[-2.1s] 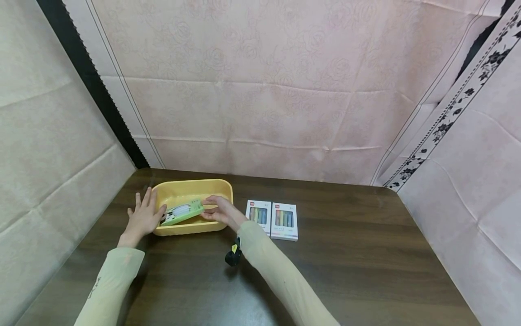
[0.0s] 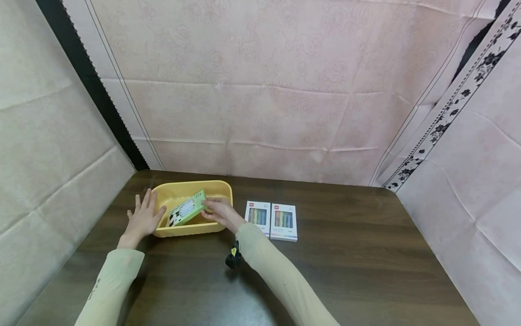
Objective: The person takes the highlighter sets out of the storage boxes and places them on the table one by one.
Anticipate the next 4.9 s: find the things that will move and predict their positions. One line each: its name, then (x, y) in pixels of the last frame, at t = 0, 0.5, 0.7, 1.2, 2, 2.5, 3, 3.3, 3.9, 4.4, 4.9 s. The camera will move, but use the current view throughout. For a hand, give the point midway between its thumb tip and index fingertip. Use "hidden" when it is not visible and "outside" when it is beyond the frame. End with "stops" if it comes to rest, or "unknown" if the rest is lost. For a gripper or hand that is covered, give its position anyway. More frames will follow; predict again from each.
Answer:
green panda highlighter box: (187, 209) (187, 209) (187, 208) (188, 206) (192, 203) (196, 202) (201, 206) (204, 208) (213, 209) (221, 209) (229, 212)
right hand: (200, 200) (199, 200) (200, 201) (202, 198) (210, 195) (215, 193) (220, 193) (224, 193) (232, 191) (239, 191) (246, 191)

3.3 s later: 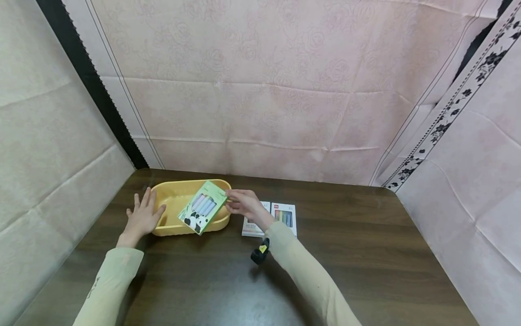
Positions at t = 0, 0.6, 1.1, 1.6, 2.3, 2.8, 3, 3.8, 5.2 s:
green panda highlighter box: (204, 207) (212, 208) (221, 208) (229, 212) (240, 214) (244, 216) (247, 217) (263, 218) (300, 217)
right hand: (223, 192) (232, 190) (239, 190) (245, 191) (255, 193) (261, 194) (264, 195) (278, 197) (311, 197)

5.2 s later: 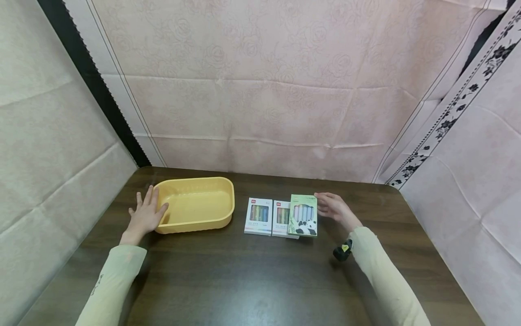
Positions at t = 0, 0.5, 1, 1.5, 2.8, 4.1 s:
green panda highlighter box: (303, 215) (307, 216) (311, 218) (314, 220) stops

